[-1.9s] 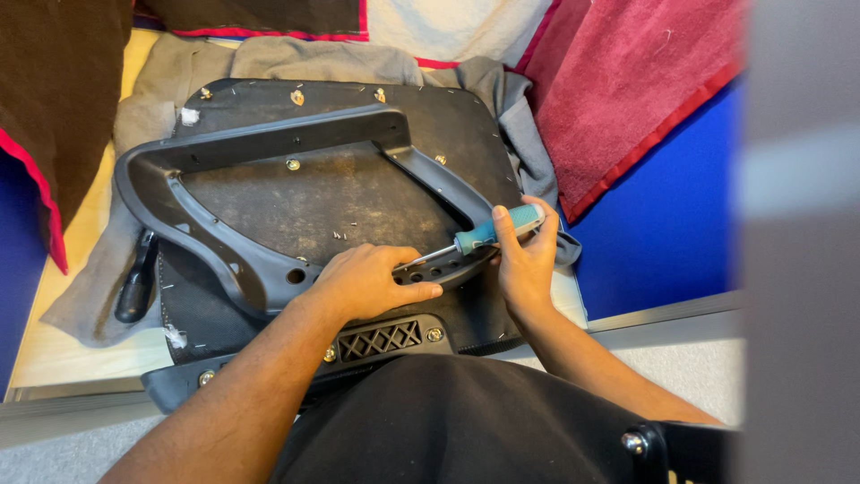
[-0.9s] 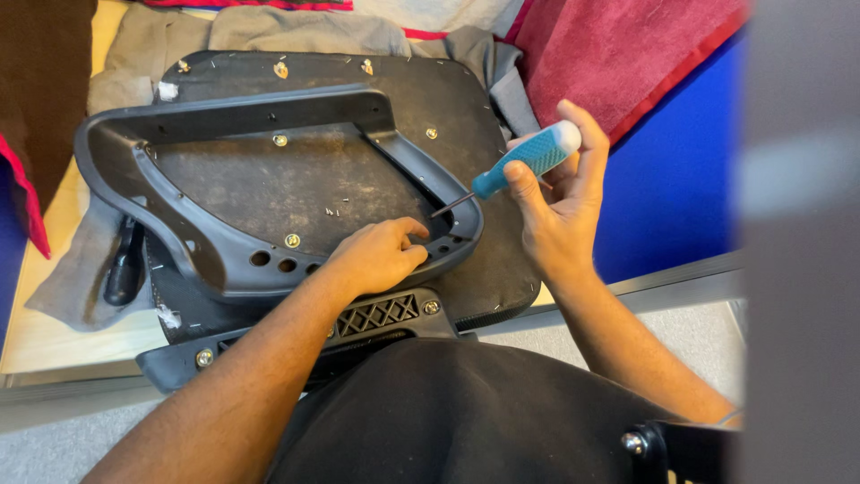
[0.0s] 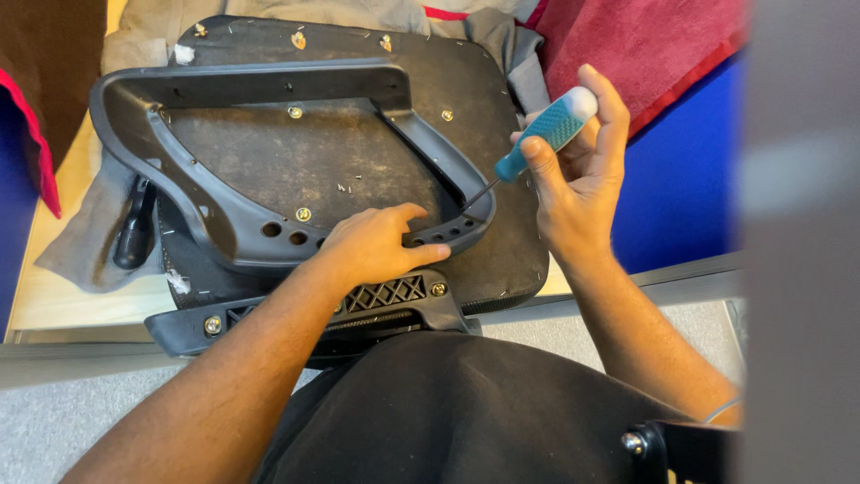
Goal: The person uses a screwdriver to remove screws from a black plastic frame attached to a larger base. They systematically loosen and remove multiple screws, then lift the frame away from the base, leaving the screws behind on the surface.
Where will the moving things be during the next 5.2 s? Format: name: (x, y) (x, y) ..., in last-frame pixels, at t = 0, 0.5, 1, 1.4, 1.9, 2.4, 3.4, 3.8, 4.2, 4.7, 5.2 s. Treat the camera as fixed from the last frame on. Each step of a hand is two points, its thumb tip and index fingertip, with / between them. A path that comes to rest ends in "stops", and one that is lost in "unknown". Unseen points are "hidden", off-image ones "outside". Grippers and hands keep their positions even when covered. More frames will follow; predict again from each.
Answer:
teal-handled screwdriver: (527, 148) (515, 143) (496, 138) (502, 141) (506, 148) (504, 147) (501, 146) stops
left hand: (446, 252)/(420, 211) (461, 216)/(459, 218) (459, 219)/(457, 220) (462, 217)/(458, 217) (462, 219)/(458, 224) (464, 222)/(458, 230) (462, 224)/(456, 233) (461, 223)/(456, 230) (476, 232)/(453, 226) (480, 236)/(449, 241) (481, 234)/(450, 243)
right hand: (523, 141)/(583, 83) (499, 144)/(559, 75) (488, 144)/(522, 74) (506, 138)/(523, 80) (507, 120)/(527, 80) (499, 112)/(517, 80) (519, 109)/(527, 74) (516, 121)/(525, 75) (496, 108)/(510, 66) (510, 126)/(524, 76) (485, 128)/(516, 74)

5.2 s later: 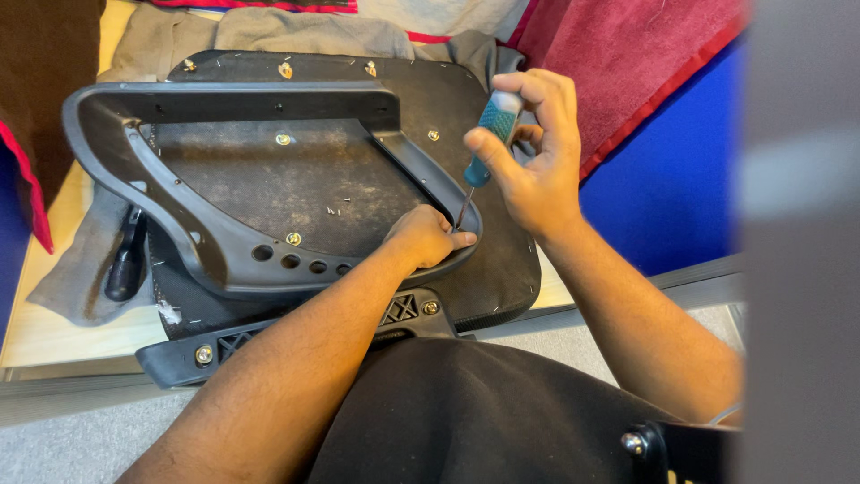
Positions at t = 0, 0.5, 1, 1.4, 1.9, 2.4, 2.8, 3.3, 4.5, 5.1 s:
right hand: (473, 137)/(501, 84) (490, 122)/(514, 65) (508, 116)/(520, 69) (504, 121)/(520, 73) (483, 135)/(515, 86) (483, 130)/(515, 89) (481, 134)/(510, 93) (477, 128)/(508, 82) (473, 141)/(510, 94) (488, 145)/(515, 90)

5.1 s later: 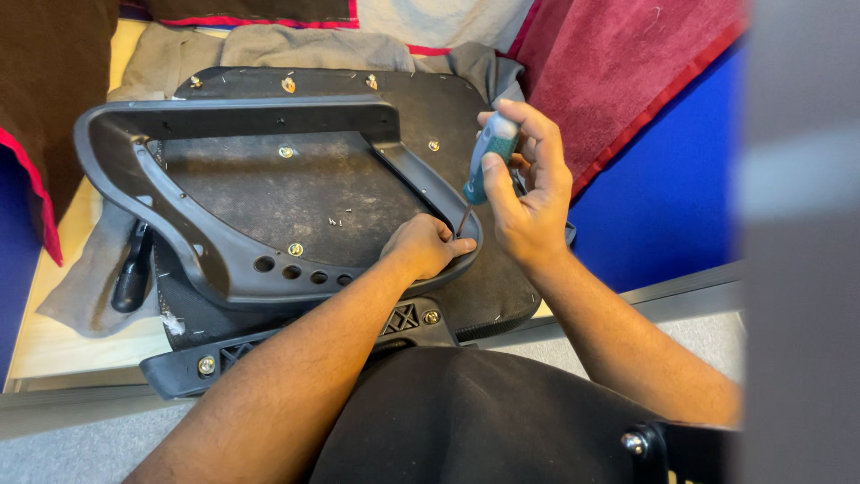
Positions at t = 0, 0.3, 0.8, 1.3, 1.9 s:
teal-handled screwdriver: (484, 171) (481, 170) (490, 166) (489, 171) (504, 155)
right hand: (483, 159)/(508, 106) (472, 161)/(502, 105) (489, 157)/(515, 104) (497, 154)/(510, 108) (507, 141)/(550, 87)

